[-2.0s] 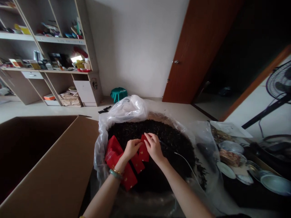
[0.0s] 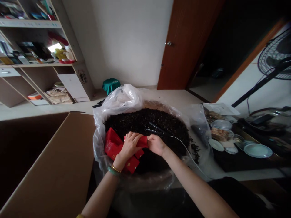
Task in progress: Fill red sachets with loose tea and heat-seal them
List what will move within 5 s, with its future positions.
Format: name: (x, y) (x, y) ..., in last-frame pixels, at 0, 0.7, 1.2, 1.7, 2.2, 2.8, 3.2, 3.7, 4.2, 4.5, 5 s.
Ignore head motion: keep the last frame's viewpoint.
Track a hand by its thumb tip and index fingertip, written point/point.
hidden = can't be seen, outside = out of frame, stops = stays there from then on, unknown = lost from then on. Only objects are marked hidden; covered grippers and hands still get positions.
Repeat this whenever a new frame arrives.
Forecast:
red tea sachet: (141, 142) (139, 138) (132, 134) stops
pinch of dark tea leaves: hidden hidden hidden hidden hidden (143, 141) (138, 126) (135, 130) hidden hidden hidden
pinch of dark tea leaves: hidden hidden hidden hidden hidden hidden hidden hidden hidden (139, 144) (138, 127)
left hand: (144, 146)/(143, 135) (138, 140)/(140, 132) (134, 136)/(131, 129) (136, 136)/(133, 129) stops
right hand: (145, 134)/(142, 141) (141, 129)/(134, 138) (136, 149)/(135, 142) (133, 146)/(132, 150) (141, 147)/(139, 134) (145, 146)/(142, 142) (138, 130)/(135, 126) (136, 131)/(131, 128) (140, 150)/(137, 136) (141, 149)/(137, 139) (139, 130)/(135, 125)

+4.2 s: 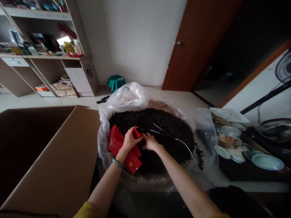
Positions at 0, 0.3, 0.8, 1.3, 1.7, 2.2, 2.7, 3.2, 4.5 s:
red tea sachet: (136, 134) (137, 134) (137, 133) (137, 134) (141, 131) (137, 130) (143, 131) (142, 132) (136, 139)
pinch of dark tea leaves: hidden (142, 143) (143, 126) hidden hidden hidden hidden hidden hidden
left hand: (141, 137)/(137, 128) (141, 137)/(136, 127) (141, 137)/(137, 127) (140, 138)/(137, 126) (142, 139)/(139, 126) (141, 135)/(139, 129) (145, 141)/(143, 140) (145, 141)/(143, 139) (138, 133)/(138, 134)
right hand: (142, 150)/(140, 135) (144, 148)/(140, 139) (144, 129)/(140, 124) (137, 136)/(138, 135) (142, 128)/(142, 131) (145, 127)/(145, 123) (141, 121)/(142, 125) (144, 132)/(148, 132) (140, 130)/(140, 131)

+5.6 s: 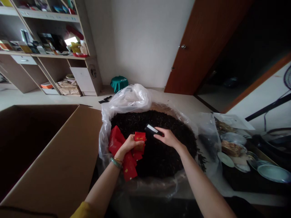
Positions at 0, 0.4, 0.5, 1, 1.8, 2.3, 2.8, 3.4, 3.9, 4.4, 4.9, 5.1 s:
red tea sachet: (140, 142) (140, 145) (140, 145) (140, 145) (140, 147) (138, 146) (145, 143) (155, 123) (83, 170) stops
red tea sachet: (137, 156) (137, 156) (137, 156) (137, 156) (137, 156) (137, 156) (137, 156) (137, 156) (137, 156) (137, 151) (143, 138) (140, 136)
black corded heat sealer: (157, 132) (145, 136) (144, 135) (145, 138) (145, 136) (156, 135) (156, 137) (157, 142) stops
left hand: (145, 143)/(145, 140) (145, 144)/(144, 142) (145, 144)/(144, 142) (145, 145)/(144, 141) (145, 145)/(145, 143) (141, 135)/(140, 135) (138, 131)/(137, 139) (130, 127)/(138, 128) (132, 129)/(137, 128) (133, 129)/(137, 128) (136, 131)/(135, 126) (140, 134)/(140, 132)
right hand: (154, 135)/(153, 128) (144, 137)/(142, 134) (144, 137)/(142, 134) (145, 141)/(143, 134) (145, 138)/(143, 133) (155, 135)/(156, 131) (154, 133)/(154, 130) (152, 124)/(153, 121) (129, 134)/(124, 132) (138, 150)/(137, 147) (148, 138)/(148, 136) (146, 139)/(146, 136)

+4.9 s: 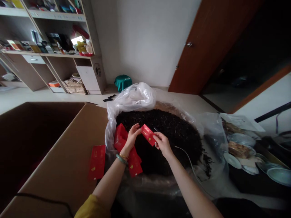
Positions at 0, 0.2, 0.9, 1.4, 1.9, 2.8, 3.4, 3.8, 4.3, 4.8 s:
left hand: (141, 129)/(140, 124) (145, 132)/(144, 130) (146, 133)/(145, 137) (148, 135)/(147, 132) (152, 143)/(153, 131) (150, 141)/(151, 130) (149, 137)/(145, 127) (150, 138)/(145, 125) (147, 135)/(146, 125) (148, 137)/(147, 126)
right hand: (153, 135)/(152, 134) (151, 137)/(150, 134) (147, 132)/(144, 128) (150, 134)/(150, 135) (154, 134)/(151, 134) (150, 134)/(145, 133) (147, 152)/(146, 139) (148, 157)/(144, 141) (150, 157)/(144, 146) (155, 130)/(156, 126)

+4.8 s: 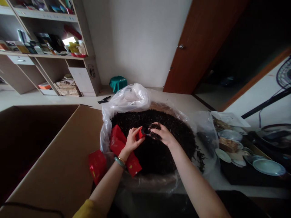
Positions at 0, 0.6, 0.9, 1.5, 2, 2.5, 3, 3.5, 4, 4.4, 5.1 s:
red tea sachet: (141, 133) (142, 134) (142, 134) (142, 135) (141, 135) (144, 134) (148, 136) (144, 137) stops
pinch of dark tea leaves: (154, 129) (148, 129) (147, 129) hidden hidden hidden hidden hidden hidden hidden hidden
pinch of dark tea leaves: hidden hidden hidden hidden hidden hidden hidden hidden hidden (151, 146) (148, 131)
left hand: (144, 137)/(142, 127) (145, 138)/(142, 131) (146, 139)/(142, 131) (147, 140)/(142, 131) (147, 141)/(143, 131) (143, 134)/(146, 133) (148, 141)/(145, 129) (146, 142)/(145, 131) (145, 140)/(143, 131) (145, 140)/(146, 130) (146, 139)/(143, 132)
right hand: (150, 130)/(151, 126) (148, 133)/(145, 130) (147, 135)/(144, 131) (148, 133)/(144, 137) (142, 138)/(143, 139) (144, 133)/(144, 135) (147, 132)/(148, 136) (139, 134)/(143, 138) (152, 152)/(149, 143) (154, 148)/(150, 145) (147, 134)/(145, 130)

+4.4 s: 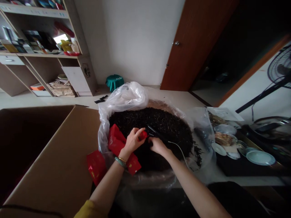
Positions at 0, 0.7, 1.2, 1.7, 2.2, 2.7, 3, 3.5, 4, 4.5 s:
red tea sachet: (143, 135) (141, 135) (142, 134) (140, 134) (145, 133) (140, 138) (138, 139) stops
pinch of dark tea leaves: (150, 144) (146, 130) hidden hidden hidden hidden hidden hidden hidden hidden
left hand: (144, 138)/(144, 128) (144, 138)/(141, 130) (144, 138)/(139, 125) (144, 137)/(139, 128) (143, 134)/(143, 132) (140, 131)/(140, 133) (139, 130)/(139, 133) (139, 130)/(140, 132) (138, 130)/(139, 131) (144, 137)/(144, 135)
right hand: (153, 146)/(149, 143) (145, 133)/(143, 129) (144, 133)/(139, 134) (147, 135)/(144, 131) (148, 128)/(149, 130) (144, 132)/(145, 133) (142, 134)/(145, 139) (140, 134)/(142, 137) (140, 133)/(141, 132) (145, 128)/(143, 128)

